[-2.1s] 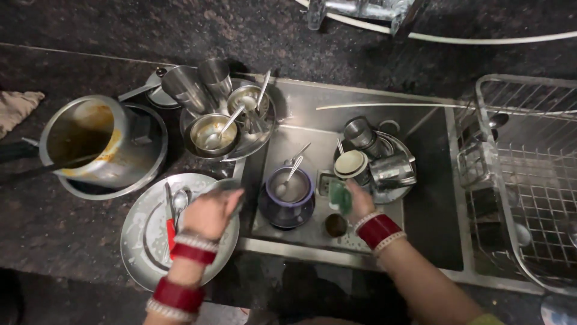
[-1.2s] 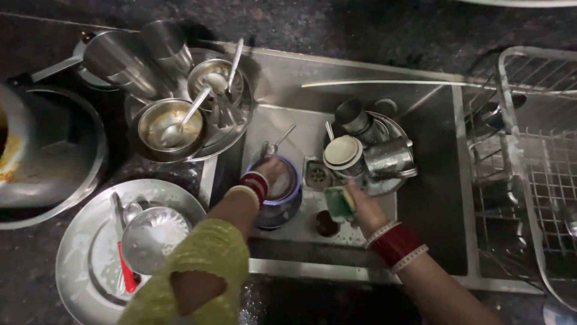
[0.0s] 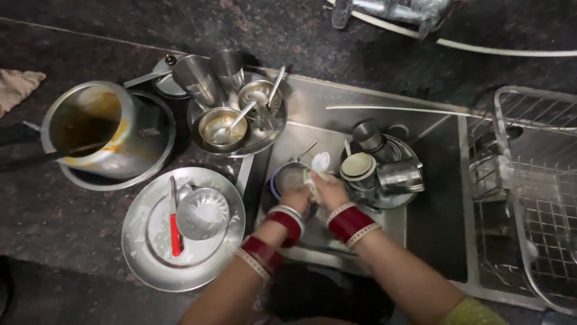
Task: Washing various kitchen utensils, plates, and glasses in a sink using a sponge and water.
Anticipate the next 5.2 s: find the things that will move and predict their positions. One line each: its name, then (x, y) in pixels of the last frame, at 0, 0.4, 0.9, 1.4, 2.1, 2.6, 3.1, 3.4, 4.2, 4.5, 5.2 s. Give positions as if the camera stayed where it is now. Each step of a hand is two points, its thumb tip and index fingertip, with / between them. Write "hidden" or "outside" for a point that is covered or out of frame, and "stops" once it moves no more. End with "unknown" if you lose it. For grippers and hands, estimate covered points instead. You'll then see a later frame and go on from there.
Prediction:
green and yellow sponge: (313, 185) (290, 214) (336, 213) (357, 208) (340, 179) (350, 200) (339, 191) (338, 189) (333, 218) (331, 229) (353, 180)
long steel spoon: (316, 173) (264, 191) (174, 236) (181, 238) stops
wide steel bowl: (290, 178) (290, 178) (290, 178) (300, 181) (317, 187) (330, 192) (343, 193) (338, 197) (326, 188) (320, 203) (339, 206)
left hand: (307, 185)/(308, 189) (250, 178)/(256, 177) (220, 200)/(219, 190) (305, 201)/(304, 200) (291, 181)/(311, 179) (312, 175)/(318, 178) (321, 181)/(322, 174) (323, 182)/(327, 173) (312, 179)/(309, 169) (310, 181)/(318, 177) (321, 180)/(323, 197)
right hand: (314, 175)/(311, 181) (283, 218)/(286, 222) (330, 195)/(332, 208) (361, 199)/(355, 201) (340, 192)/(337, 175) (343, 191)/(348, 199) (334, 196)/(333, 189) (342, 201)/(336, 195) (329, 222)/(324, 211) (337, 232)/(328, 225) (347, 179)/(344, 187)

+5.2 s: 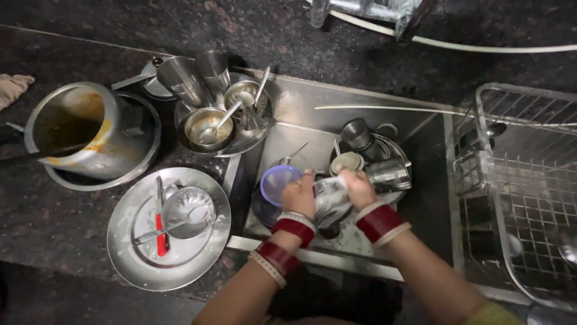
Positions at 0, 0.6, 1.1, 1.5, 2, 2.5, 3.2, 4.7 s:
green and yellow sponge: (343, 173) (311, 189) (291, 199) (290, 205) (308, 195) (309, 192) (324, 181) (331, 178)
wide steel bowl: (329, 199) (319, 200) (132, 206) (128, 220) (122, 220) stops
purple plastic bowl: (280, 184) (280, 184) (284, 182) (288, 188) (282, 193) (317, 198) (331, 190) (335, 178)
left hand: (312, 173)/(314, 190) (299, 166)/(301, 184) (155, 233)/(151, 230) (139, 249)/(139, 241) (278, 188)/(265, 188) (291, 188)/(296, 178) (306, 180)/(312, 166) (313, 171)/(313, 144)
right hand: (337, 173)/(334, 180) (333, 170)/(322, 176) (297, 210)/(292, 190) (290, 206)/(291, 204) (296, 199)/(296, 194) (311, 203)/(310, 193) (324, 196)/(327, 184) (330, 222)/(325, 180)

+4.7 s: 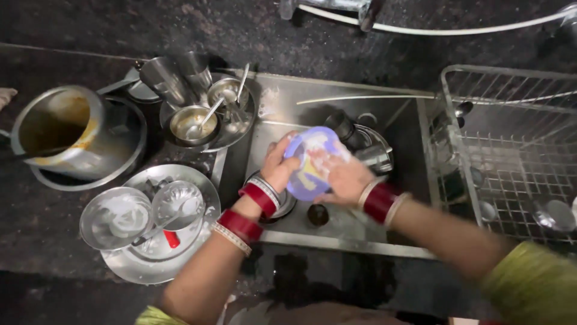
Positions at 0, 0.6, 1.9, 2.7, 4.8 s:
green and yellow sponge: (313, 166) (301, 175) hidden (327, 133) hidden
purple plastic bowl: (315, 163) (318, 168) (310, 169) (307, 161) (101, 211)
left hand: (296, 162)/(295, 137) (296, 167)/(296, 151) (284, 141)/(299, 152) (281, 146)/(294, 150) unknown
right hand: (316, 207)/(308, 168) (303, 180)/(299, 170) (333, 170)/(327, 161) (329, 142)/(318, 138) outside

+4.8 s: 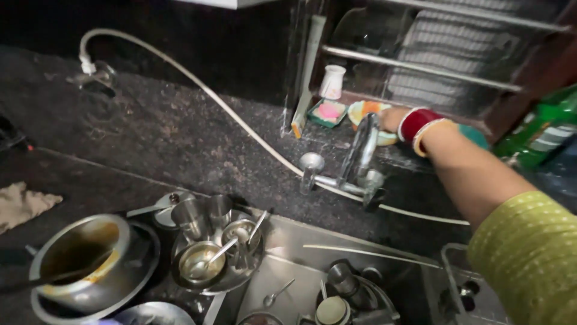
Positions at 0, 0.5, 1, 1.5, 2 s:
green and yellow sponge: hidden hidden (406, 286) outside (369, 269)
small steel spoon: (279, 292) (279, 292) (279, 292) (294, 284) (306, 277)
right hand: (374, 123)/(377, 120) (375, 152)/(370, 144) (419, 294)/(406, 280) outside (360, 267)/(369, 242)

